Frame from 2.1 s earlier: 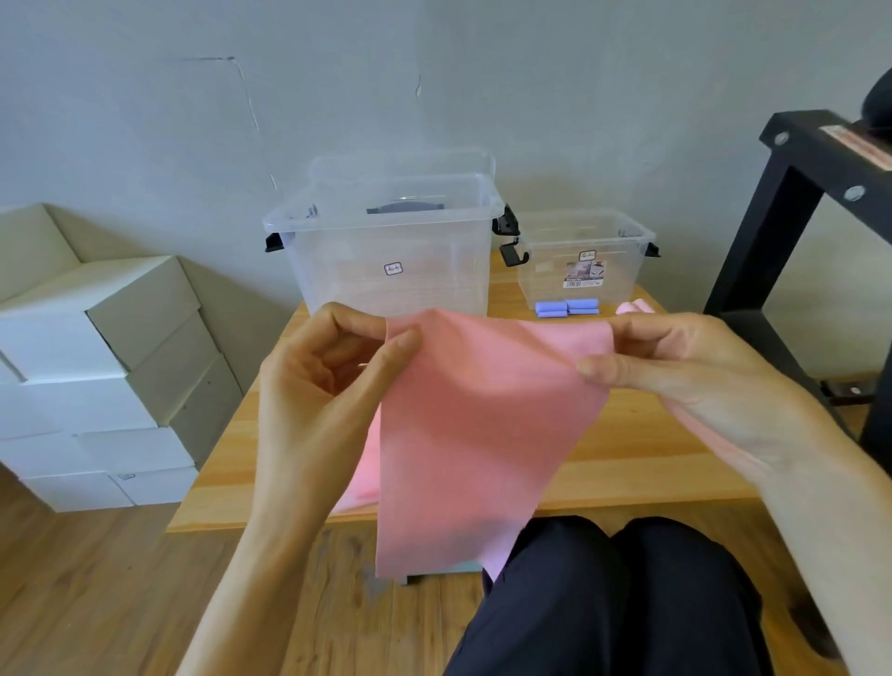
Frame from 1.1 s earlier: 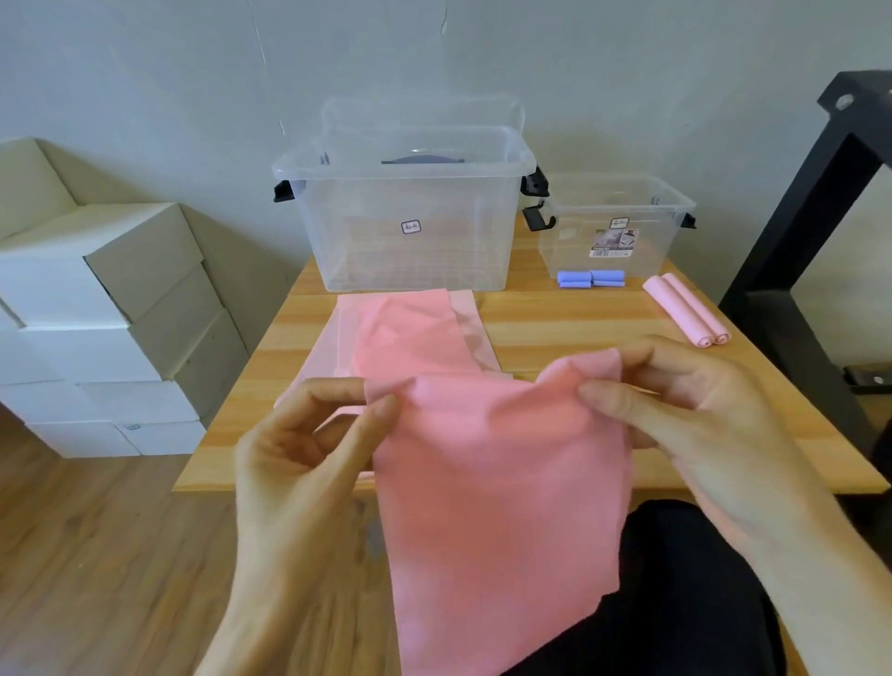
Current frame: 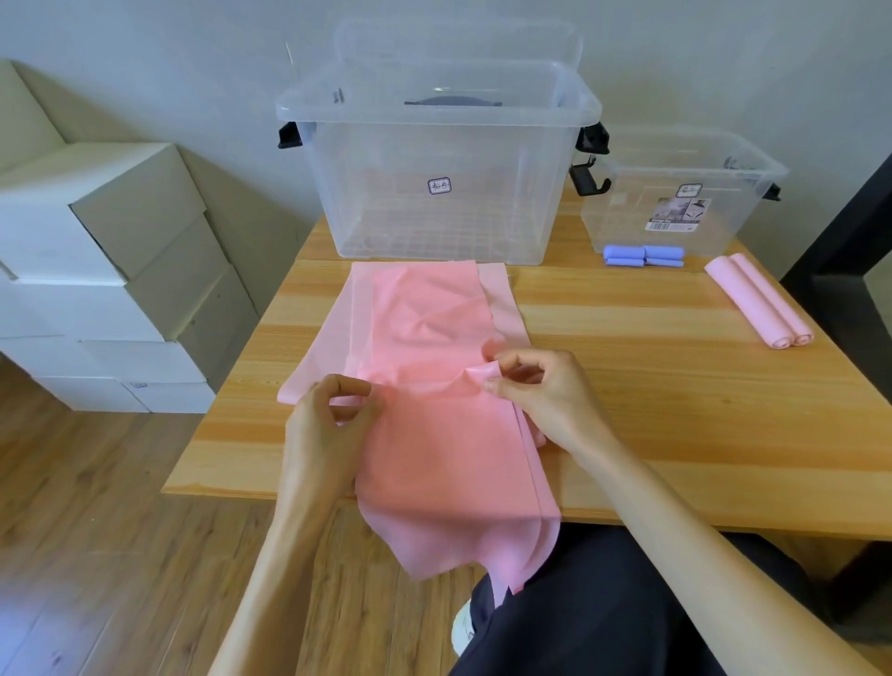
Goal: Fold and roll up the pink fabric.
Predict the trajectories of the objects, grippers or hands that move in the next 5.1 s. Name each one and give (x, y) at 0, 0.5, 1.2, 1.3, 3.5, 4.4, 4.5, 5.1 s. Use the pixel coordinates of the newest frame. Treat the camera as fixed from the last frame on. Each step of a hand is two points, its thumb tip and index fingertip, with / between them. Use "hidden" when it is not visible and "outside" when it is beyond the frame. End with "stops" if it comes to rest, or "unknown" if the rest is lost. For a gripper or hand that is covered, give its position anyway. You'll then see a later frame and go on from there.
long pink fabric strip: (449, 446) (443, 439) (458, 448) (461, 448) (485, 568) (444, 438) (443, 438) (438, 434)
left hand: (378, 390)/(376, 391) (376, 392)/(365, 396) (379, 409)/(373, 406) (380, 414)/(368, 407) (380, 507)/(377, 510) (383, 336)/(379, 317) (386, 339)/(384, 319) (383, 347)/(382, 339)
right hand: (483, 383)/(493, 385) (487, 378)/(494, 375) (512, 412)/(519, 400) (517, 415)/(522, 405) (601, 479)/(624, 472) (479, 340)/(489, 307) (476, 339)/(484, 305) (485, 343)/(480, 330)

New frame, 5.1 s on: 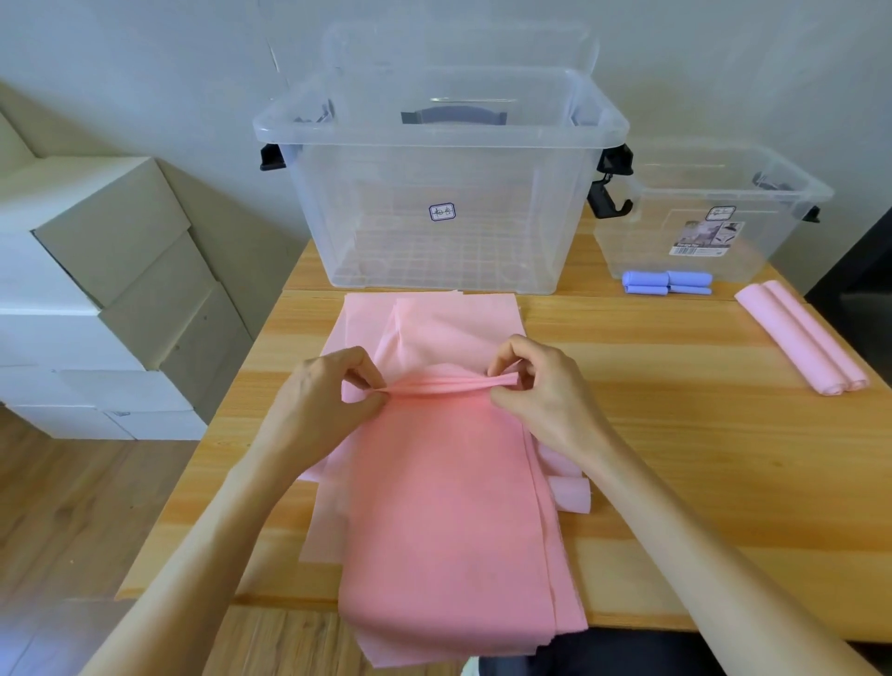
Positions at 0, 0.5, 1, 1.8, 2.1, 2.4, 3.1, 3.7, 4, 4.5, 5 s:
long pink fabric strip: (446, 509) (455, 517) (702, 547) (813, 447) (710, 409) (697, 425) (681, 430) (669, 416) (677, 432) (704, 423) (719, 419)
left hand: (381, 400)/(380, 393) (386, 379)/(402, 375) (662, 238)/(722, 242) (806, 187)/(797, 155) (630, 279)/(645, 275) (620, 307)/(651, 288) (615, 316)/(637, 280) (626, 314)/(634, 277) (639, 351)/(643, 311) (654, 396)/(672, 367) (675, 549)/(689, 534)
right hand: (499, 397)/(493, 384) (543, 416)/(529, 379) outside outside (774, 319)/(793, 324) (722, 334)/(715, 321) (723, 314)/(714, 290) (704, 379)/(700, 362) (718, 408)/(707, 380) (767, 451)/(748, 439) (804, 585)/(772, 560)

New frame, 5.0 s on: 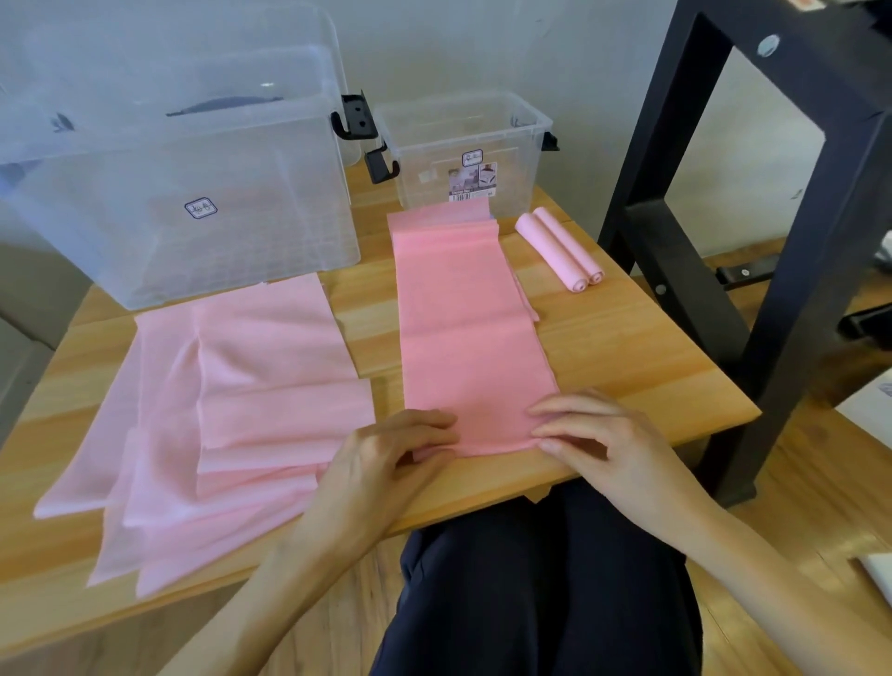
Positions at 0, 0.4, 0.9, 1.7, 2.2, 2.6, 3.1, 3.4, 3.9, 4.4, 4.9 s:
long pink fabric strip: (463, 334) (465, 337) (467, 338) (465, 346) (466, 348) (463, 349) stops
left hand: (449, 453)/(459, 437) (449, 433)/(450, 426) (445, 447)/(457, 442) (445, 476)/(454, 470) (446, 470)/(450, 473) (442, 479)/(428, 492) (427, 481)/(463, 473) (458, 479)/(455, 481) (450, 474)/(445, 480) (424, 480)/(456, 475) (450, 477)/(444, 482)
right hand: (539, 446)/(524, 435) (539, 421)/(530, 419) (556, 427)/(543, 417) (545, 454)/(536, 454) (531, 452)/(555, 464) (526, 460)/(558, 461) (525, 473)/(534, 467) (530, 458)/(535, 458) (522, 447)/(545, 462) (532, 463)/(547, 462) (539, 460)/(546, 461)

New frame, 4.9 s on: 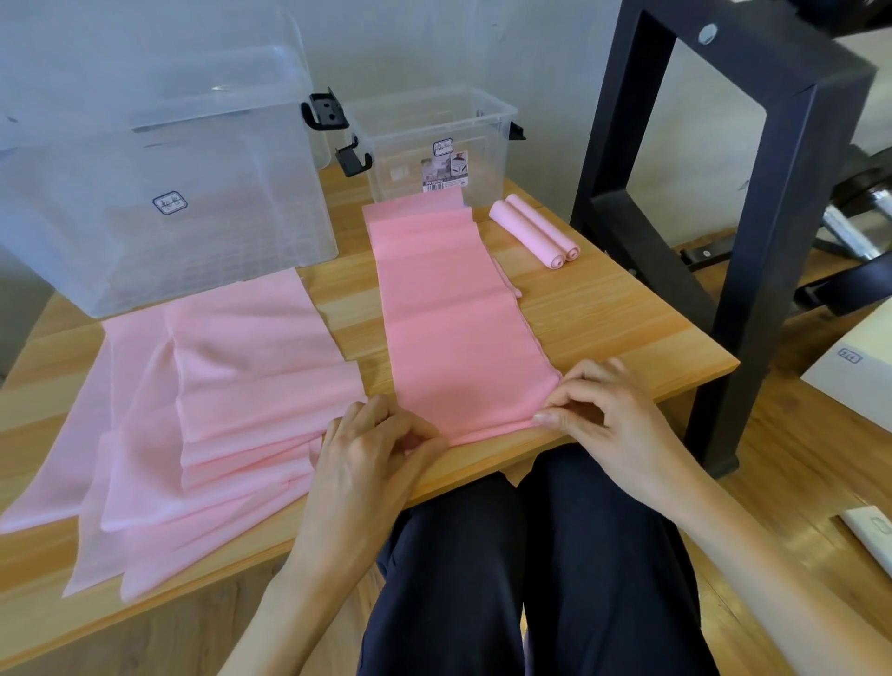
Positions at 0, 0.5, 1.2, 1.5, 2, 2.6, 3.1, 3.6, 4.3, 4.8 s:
left hand: (447, 440)/(440, 449) (431, 443)/(422, 450) (416, 445)/(423, 448) (425, 445)/(435, 447) (423, 441)/(430, 447) (423, 445)/(428, 447) (423, 442)/(427, 443) (418, 447)/(424, 446) (418, 453)/(421, 444) (412, 453)/(416, 458)

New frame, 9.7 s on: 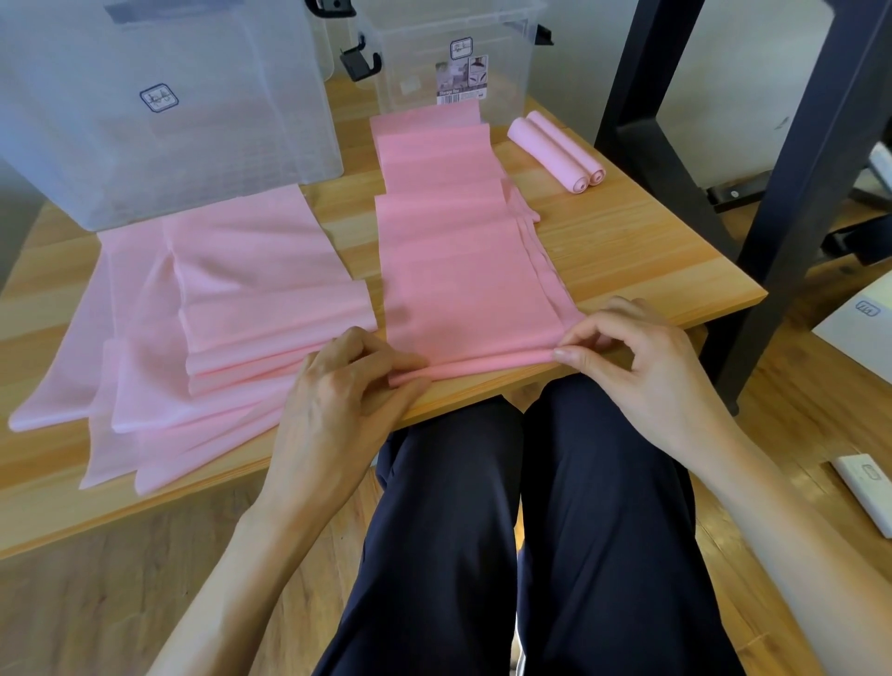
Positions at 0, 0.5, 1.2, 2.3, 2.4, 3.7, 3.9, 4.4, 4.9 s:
long pink fabric strip: (457, 254) (457, 250) (456, 250) (469, 255) (468, 256) (469, 242) (471, 236) (465, 227) (468, 229)
left hand: (428, 377)/(427, 361) (426, 368)/(423, 353) (433, 368)/(426, 354) (432, 343)/(455, 355) (443, 322)/(465, 333) (434, 225)/(451, 220) (438, 213)/(455, 209) (437, 196)/(450, 196) (449, 212)/(453, 202)
right hand: (555, 354)/(560, 355) (551, 359)/(551, 351) (559, 340)/(561, 349) (564, 253)/(557, 255) (562, 243)/(555, 245) (511, 219)/(507, 214) (499, 221)/(487, 212) (488, 209)/(480, 196) (496, 193)/(482, 198)

